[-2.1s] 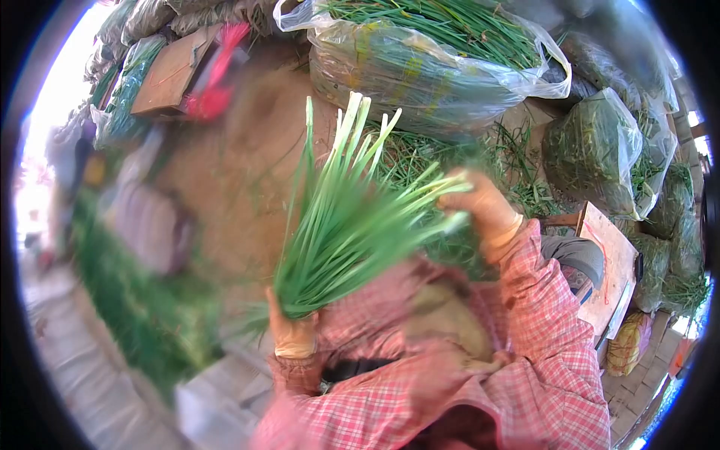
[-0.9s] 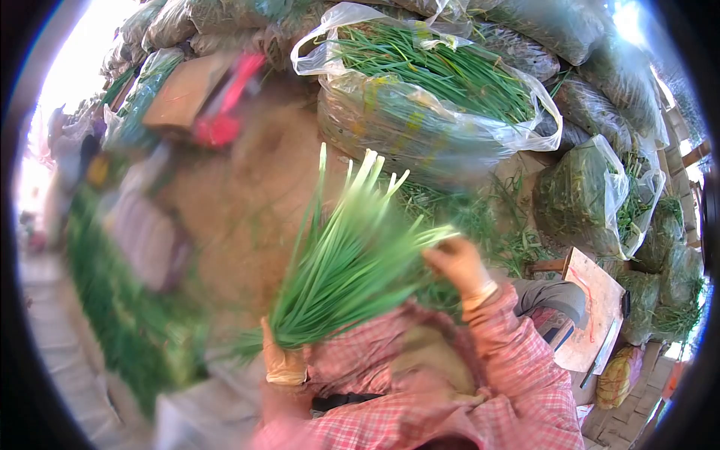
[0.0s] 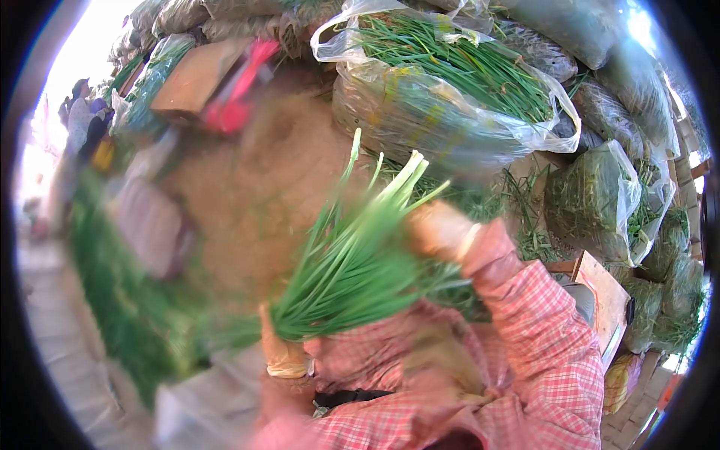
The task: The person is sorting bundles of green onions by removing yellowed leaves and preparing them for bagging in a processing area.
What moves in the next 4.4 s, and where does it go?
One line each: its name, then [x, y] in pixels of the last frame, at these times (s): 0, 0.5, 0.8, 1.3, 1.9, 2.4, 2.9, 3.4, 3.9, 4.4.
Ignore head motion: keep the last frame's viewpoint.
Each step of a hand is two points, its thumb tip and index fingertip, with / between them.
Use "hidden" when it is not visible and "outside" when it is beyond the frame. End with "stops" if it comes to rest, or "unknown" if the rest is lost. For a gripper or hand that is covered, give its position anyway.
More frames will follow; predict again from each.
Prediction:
trimmed bunch of green onions: [349, 268] [350, 275] [342, 275] [344, 277] [338, 277] [342, 276] [350, 282] [342, 338] [557, 317] [561, 331]
left hand: [267, 306]/[289, 292] [252, 302]/[275, 286] [256, 304]/[268, 295] [255, 308]/[255, 298] [248, 313]/[253, 302] [257, 306]/[269, 299] [256, 305]/[261, 301] [300, 356]/[304, 325] [516, 393]/[523, 389] [541, 331]/[551, 243]
right hand: [406, 245]/[406, 235] [559, 191]/[560, 187] [405, 216]/[420, 201] [403, 215]/[413, 219] [442, 206]/[444, 196] [399, 215]/[409, 213] [553, 184]/[560, 181] [420, 339]/[352, 352] [574, 299]/[549, 282] [538, 368]/[549, 318]

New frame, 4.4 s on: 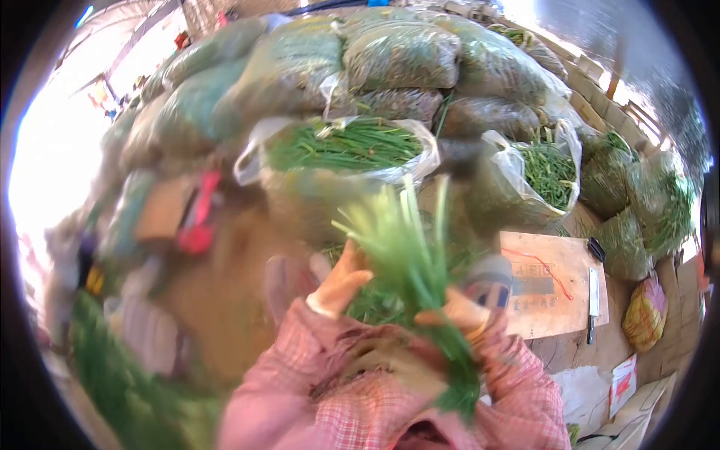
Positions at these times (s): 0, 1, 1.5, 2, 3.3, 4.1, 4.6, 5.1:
trimmed bunch of green onions: [422, 281] [364, 283] [356, 284] [362, 293] [397, 219] [502, 181] [566, 301] [564, 277]
left hand: [372, 277]/[373, 229] [354, 249]/[367, 227] [339, 256]/[345, 247] [335, 241]/[338, 240] [380, 317]/[371, 290] [495, 258]/[506, 269] [563, 256]/[566, 258] [459, 212]/[459, 207]
right hand: [416, 315]/[408, 277] [333, 251]/[320, 250] [378, 272]/[379, 261] [408, 247]/[409, 226] [362, 267]/[364, 250] [517, 290]/[505, 263] [565, 322]/[582, 297] [557, 282]/[575, 273]

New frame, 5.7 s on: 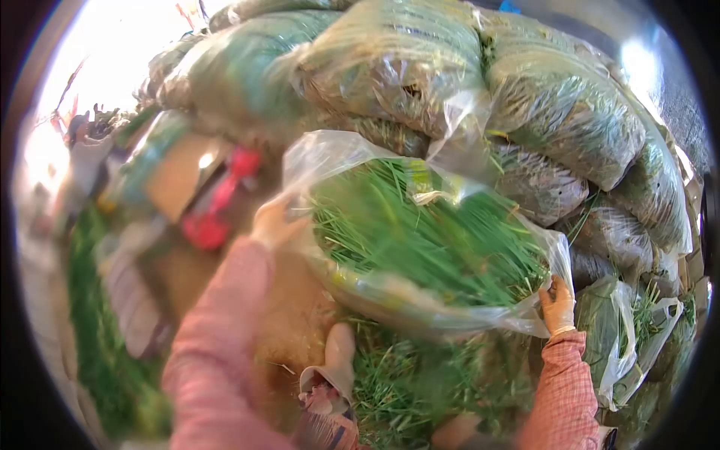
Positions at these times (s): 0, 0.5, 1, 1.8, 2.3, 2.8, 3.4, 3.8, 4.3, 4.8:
thick bunch of untrimmed green onions: hidden hidden hidden hidden hidden [335, 228] [347, 215] [380, 207] [352, 242] [329, 280]
large open plastic bag of green onions: [419, 238] [412, 236] [420, 236] [413, 269] [394, 267] [394, 265] [403, 271] [392, 266] [410, 239] [410, 239]
left hand: [301, 215]/[296, 187] [285, 185]/[289, 176] [351, 114]/[352, 110] [309, 202]/[316, 197] [304, 197]/[311, 188] [304, 186]/[315, 188] [309, 209]/[315, 201] [269, 257]/[274, 245] [300, 298]/[277, 255] [300, 277]/[299, 260]
right hand: [539, 296]/[551, 276] [550, 287]/[549, 269] [547, 240]/[544, 242] [592, 309]/[593, 300] [343, 226]/[349, 177] [348, 244]/[356, 200] [358, 221]/[368, 187] [394, 236]/[395, 191] [379, 257]/[360, 220] [355, 312]/[342, 263]

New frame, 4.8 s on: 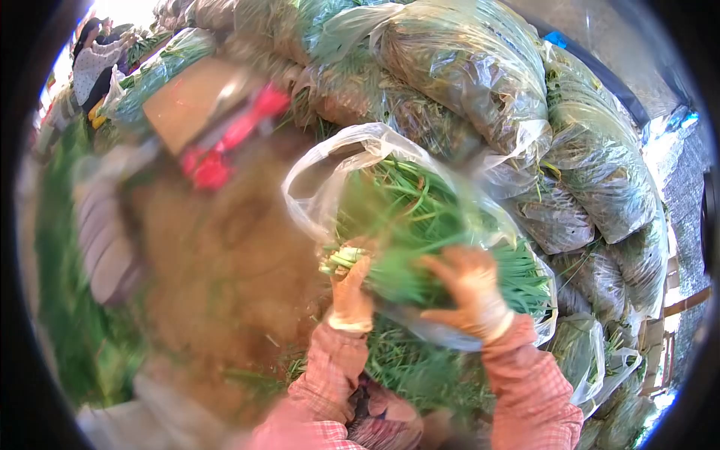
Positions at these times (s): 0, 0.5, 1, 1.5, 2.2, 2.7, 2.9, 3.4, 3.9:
thick bunch of untrimmed green onions: [399, 270] [386, 282] [382, 305] [396, 330] [445, 270] [545, 365] [512, 395] [485, 374] [487, 403]
left hand: [367, 261]/[363, 240] [364, 281]/[361, 259] [366, 316]/[343, 282] [390, 355]/[385, 332] [434, 297]/[410, 255] [508, 405]/[518, 388] outside outside [414, 277]/[452, 246]
right hand: [426, 310]/[429, 257] [404, 195]/[410, 183] [368, 293]/[366, 288] [429, 162]/[431, 158] [439, 276]/[429, 254] [536, 394]/[579, 368] [494, 439]/[469, 426] [445, 408]/[435, 386] [438, 447]/[430, 424]

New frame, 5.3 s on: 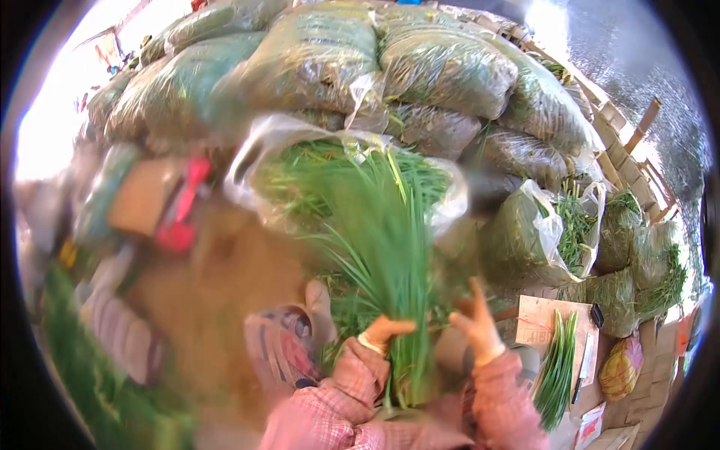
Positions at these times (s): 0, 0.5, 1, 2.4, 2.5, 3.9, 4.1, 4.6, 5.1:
thick bunch of untrimmed green onions: [391, 276] [473, 212] [420, 282] [408, 310] [395, 304] [293, 391] [291, 396] [277, 400] [284, 366]
left hand: [414, 325]/[426, 305] [440, 306]/[444, 284] [422, 305]/[420, 280] [380, 291]/[384, 285] [377, 288]/[383, 282] [189, 398]/[167, 395] [179, 397]/[161, 398] [163, 391]/[153, 393] [219, 305]/[214, 294]
right hand: [449, 316]/[473, 281] [449, 261]/[467, 211] [426, 289]/[419, 260] [474, 320]/[485, 301] [469, 317]/[480, 298] [347, 353]/[350, 347] [410, 335]/[416, 331] [442, 341]/[450, 333] [340, 394]/[292, 355]

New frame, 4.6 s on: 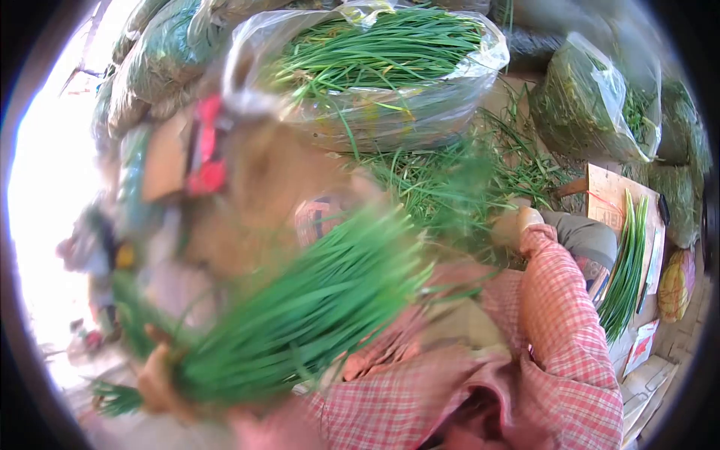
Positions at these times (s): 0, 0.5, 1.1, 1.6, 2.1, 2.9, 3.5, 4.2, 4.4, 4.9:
thick bunch of untrimmed green onions: [298, 321] [300, 274] [357, 286] [315, 255] [299, 266] [331, 243] [335, 244] [343, 256] [342, 255] [331, 254]
left hand: [164, 342]/[157, 347] [217, 220]/[213, 211] [211, 227]/[227, 212] [201, 291]/[213, 275] [189, 321]/[199, 301] [242, 322]/[251, 305] [248, 309]/[262, 291] [249, 292]/[265, 274] [249, 288]/[266, 270] [241, 295]/[259, 275]
right hand: [507, 218]/[514, 208] [368, 304]/[307, 258] [468, 298]/[456, 291] [460, 230]/[462, 204] [351, 210]/[352, 196] [604, 107]/[592, 98] [442, 196]/[442, 185] [426, 182]/[420, 189] [543, 129]/[530, 135] [419, 194]/[428, 171]

